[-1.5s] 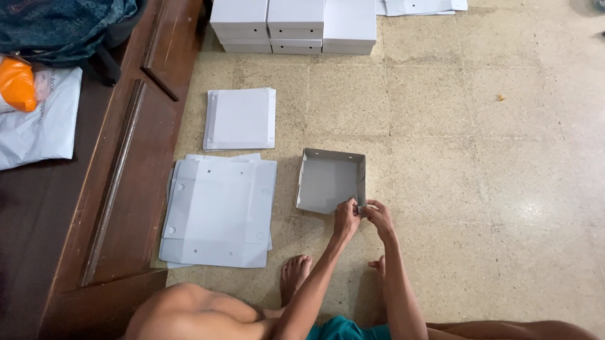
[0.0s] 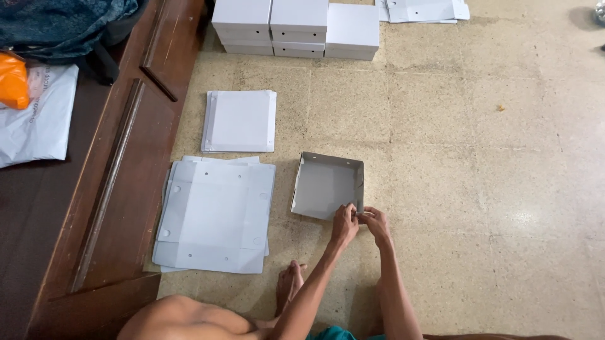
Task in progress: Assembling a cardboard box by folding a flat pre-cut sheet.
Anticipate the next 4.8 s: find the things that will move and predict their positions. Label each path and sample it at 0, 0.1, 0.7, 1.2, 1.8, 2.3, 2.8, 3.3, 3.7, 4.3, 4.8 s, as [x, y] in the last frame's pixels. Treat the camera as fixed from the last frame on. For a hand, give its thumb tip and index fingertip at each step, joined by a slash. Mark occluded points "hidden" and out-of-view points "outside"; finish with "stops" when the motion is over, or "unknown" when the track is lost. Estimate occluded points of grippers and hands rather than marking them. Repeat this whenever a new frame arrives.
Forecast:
open gray cardboard box: [328, 187] [329, 187] [328, 185] [328, 186] [324, 184] [329, 187] [329, 188] [338, 187] [338, 199] [336, 201] [330, 179]
left hand: [355, 218]/[355, 212] [355, 218]/[355, 212] [354, 216]/[352, 211] [353, 217]/[352, 211] [351, 215]/[354, 209] [310, 184]/[308, 178] [316, 192]/[307, 185] [295, 193]/[283, 192] [312, 196]/[308, 196] [318, 201]/[310, 196] [338, 215]/[332, 229]
right hand: [356, 214]/[358, 208] [356, 214]/[357, 207] [353, 216]/[356, 208] [352, 217]/[354, 208] [353, 211]/[354, 205] [363, 200]/[364, 198] [348, 204]/[353, 188] [389, 187]/[398, 188] [365, 196]/[369, 190] [354, 206]/[365, 191] [354, 196]/[366, 186]

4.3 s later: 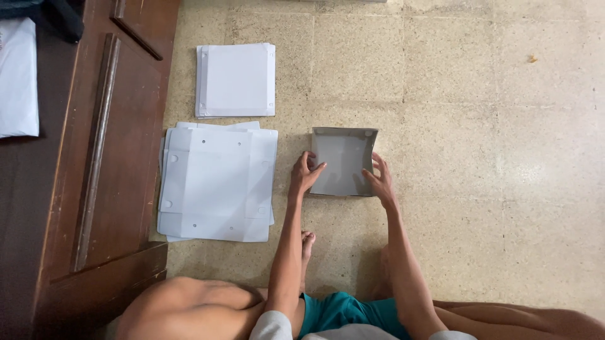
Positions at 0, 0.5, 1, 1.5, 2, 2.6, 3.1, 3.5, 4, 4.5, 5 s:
open gray cardboard box: [342, 162] [337, 139] [335, 139] [335, 141] [336, 142] [347, 141] [342, 148] [343, 169] [358, 178] [362, 152] [361, 152]
left hand: [323, 163]/[315, 157] [344, 178]/[338, 192] [317, 158]/[304, 143] [322, 157]/[310, 143] [313, 154]/[307, 145] [360, 180]/[357, 187] [315, 160]/[309, 153] [314, 163]/[294, 159] [315, 176]/[316, 171] [337, 185]/[330, 177] [338, 178]/[324, 171]
right hand: [362, 168]/[374, 152] [362, 157]/[375, 146] [361, 157]/[368, 143] [358, 161]/[364, 145] [360, 160]/[366, 146] [371, 159]/[383, 142] [363, 156]/[371, 141] [373, 168]/[374, 151] [352, 150]/[355, 144] [320, 150]/[326, 147] [325, 152]/[327, 153]

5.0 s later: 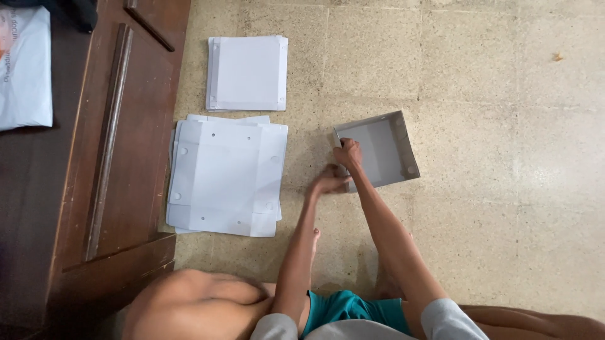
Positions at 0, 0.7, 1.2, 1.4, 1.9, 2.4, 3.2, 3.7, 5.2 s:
open gray cardboard box: [376, 151] [370, 155] [370, 151] [369, 150] [368, 152] [368, 151] [368, 155] [372, 158] [354, 155]
left hand: [351, 177]/[336, 169] [327, 144]/[323, 143] [323, 140]/[324, 138] [322, 139]/[324, 137] [325, 140]/[324, 139] [329, 148]/[321, 137] [327, 146]/[323, 141] [329, 146]/[327, 149] [364, 161]/[363, 154]
right hand: [339, 150]/[340, 151] [329, 159]/[334, 162] [340, 179]/[340, 170] [343, 183]/[349, 183] [344, 186]/[353, 186] [345, 186]/[342, 178] [324, 167]/[327, 152] [328, 163]/[332, 164] [365, 209]/[363, 179]

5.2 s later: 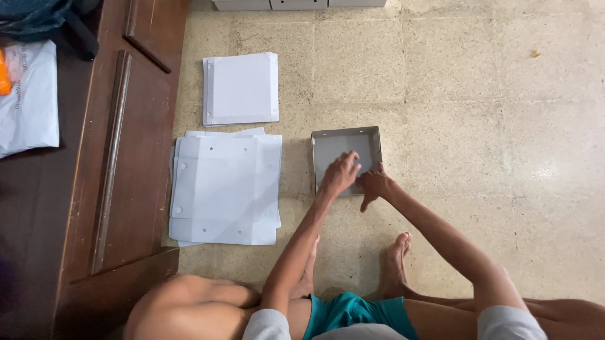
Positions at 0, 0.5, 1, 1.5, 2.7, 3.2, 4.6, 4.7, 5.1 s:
open gray cardboard box: [347, 161] [351, 165] [348, 166] [347, 163] [442, 119] [546, 234] outside stops
left hand: [357, 167]/[355, 160] [354, 189]/[346, 190] [353, 177]/[347, 165] [308, 163]/[288, 142] [396, 140]/[391, 125] [505, 207]/[513, 195] outside outside outside
right hand: [361, 213]/[358, 185] [357, 215]/[361, 207] [336, 204]/[347, 200] [377, 157]/[381, 143] [478, 141]/[487, 153] [555, 277]/[546, 286] outside stops

